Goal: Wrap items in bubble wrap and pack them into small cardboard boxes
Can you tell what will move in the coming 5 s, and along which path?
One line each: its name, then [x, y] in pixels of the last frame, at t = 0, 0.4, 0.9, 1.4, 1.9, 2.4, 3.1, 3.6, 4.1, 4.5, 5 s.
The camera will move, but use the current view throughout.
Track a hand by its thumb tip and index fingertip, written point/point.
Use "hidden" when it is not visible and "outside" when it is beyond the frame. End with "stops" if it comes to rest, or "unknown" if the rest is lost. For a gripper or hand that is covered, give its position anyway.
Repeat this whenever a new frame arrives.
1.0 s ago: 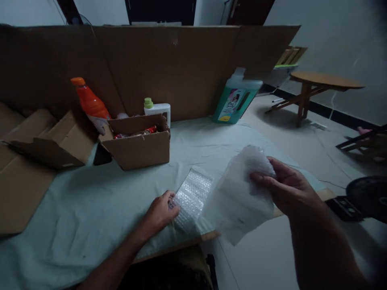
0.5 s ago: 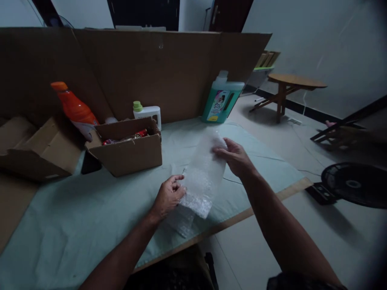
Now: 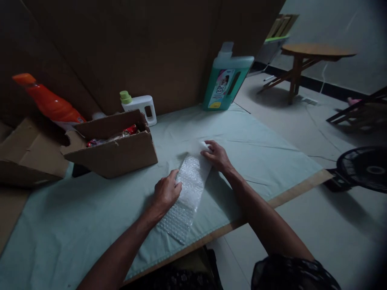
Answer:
bubble wrap strip: [189, 190] [190, 190] [184, 192] [187, 190] [192, 175] [190, 173] [190, 187] [186, 192] [158, 219] [136, 228] [129, 216]
left hand: [178, 184]/[178, 172] [178, 185]/[177, 176] [177, 199]/[191, 190] [173, 197]/[181, 179] [180, 188]/[179, 173] [177, 204]/[187, 189] [181, 211]/[187, 199] [177, 199]/[176, 184] [167, 220]/[170, 203] [151, 214]/[157, 206] [150, 217]/[146, 198]
right hand: [202, 153]/[202, 144] [206, 153]/[208, 141] [194, 226]/[183, 222] [200, 204]/[199, 205] [203, 209]/[197, 201] [195, 201]/[185, 197] [195, 215]/[190, 208] [194, 211]/[189, 202] [182, 221]/[180, 208] [159, 224]/[155, 206] [130, 238]/[141, 207]

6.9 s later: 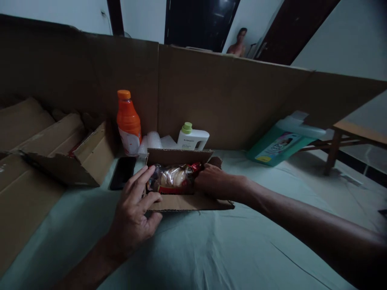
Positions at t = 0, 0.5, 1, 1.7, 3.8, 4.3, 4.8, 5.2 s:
bubble wrap strip: hidden [205, 191] outside outside outside outside outside hidden
small cardboard box with clear snack pack: [180, 182] [189, 186] [184, 186] [182, 182] [233, 262] [262, 248] [271, 234] [325, 203]
left hand: [152, 202]/[161, 199] [152, 201]/[158, 202] [153, 200]/[156, 191] [163, 204]/[154, 184] outside/[179, 282] [221, 250]/[210, 223] [224, 228]/[216, 207] [229, 241]/[230, 218]

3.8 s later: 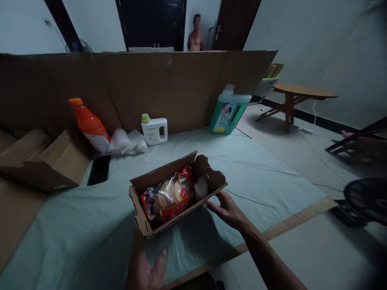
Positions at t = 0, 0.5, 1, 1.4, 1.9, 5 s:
small cardboard box with clear snack pack: [175, 196] [197, 185] [201, 177] [256, 149] [252, 136] [250, 132]
left hand: [159, 245]/[148, 224] [173, 195]/[168, 183] [179, 182]/[175, 172] [190, 193]/[190, 177] [189, 193]/[190, 181] [99, 216]/[97, 206]
right hand: [204, 200]/[200, 190] [220, 220]/[226, 185] unknown

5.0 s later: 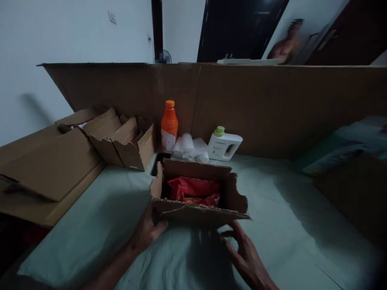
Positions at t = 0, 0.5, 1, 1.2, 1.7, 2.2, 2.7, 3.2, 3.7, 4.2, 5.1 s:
small cardboard box with red bag: [197, 195] [200, 202] [195, 198] [189, 197] [201, 190] [209, 178] stops
bubble wrap strip: [187, 145] [187, 145] [254, 175] [256, 208] [256, 208] [252, 208] outside [193, 278] [191, 259] [199, 255] [203, 269]
left hand: [164, 220]/[161, 206] [166, 220]/[163, 209] [167, 221]/[163, 215] [165, 219]/[160, 206] [182, 206]/[174, 190] [181, 221]/[168, 202] outside/[220, 245] [184, 281]/[184, 256] [158, 257]/[162, 240] [175, 255]/[181, 241] [151, 236]/[152, 233]
right hand: [223, 237]/[220, 218] [199, 151]/[193, 142] [255, 177]/[254, 179] [290, 206]/[286, 205] [226, 220]/[226, 197] [264, 216]/[254, 203] [283, 286]/[250, 262] [198, 279]/[190, 265] [242, 248]/[236, 236] [224, 270]/[215, 251] [253, 273]/[250, 255]

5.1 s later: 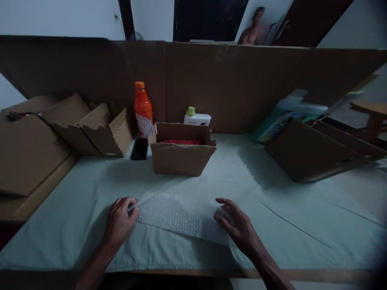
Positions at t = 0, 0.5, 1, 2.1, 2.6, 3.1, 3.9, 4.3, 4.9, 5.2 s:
small cardboard box with red bag: [181, 151] [182, 148] [184, 167] [186, 157] stops
bubble wrap strip: [178, 217] [184, 204] [184, 204] [181, 214] [178, 236] [185, 252] [177, 222] [178, 219] [177, 216] [178, 224]
left hand: [135, 206]/[136, 203] [165, 158]/[159, 147] [165, 183]/[164, 184] [141, 206]/[141, 193] [141, 198]/[150, 189] [167, 222]/[180, 207] [168, 222]/[168, 198] [171, 263]/[179, 239] [167, 229]/[169, 215] [164, 236]/[171, 223]
right hand: [215, 212]/[215, 202] [202, 164]/[203, 156] [204, 183]/[205, 186] [221, 223]/[221, 207] [224, 282]/[212, 252] unknown

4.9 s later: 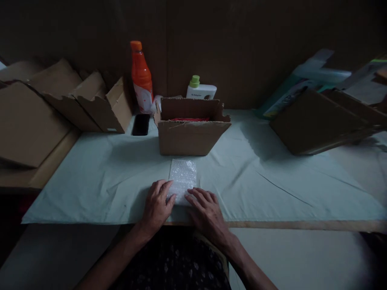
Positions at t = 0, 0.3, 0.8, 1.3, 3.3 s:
bubble wrap strip: [182, 182] [183, 189] [180, 178] [179, 192] hidden
left hand: [173, 194]/[175, 183] [171, 199]/[176, 189] [169, 187]/[164, 176] [178, 196]/[178, 186] [167, 144]/[171, 139]
right hand: [192, 206]/[185, 198] [194, 201]/[188, 195] [188, 188]/[184, 185] [189, 201]/[188, 185] [170, 132]/[167, 138]

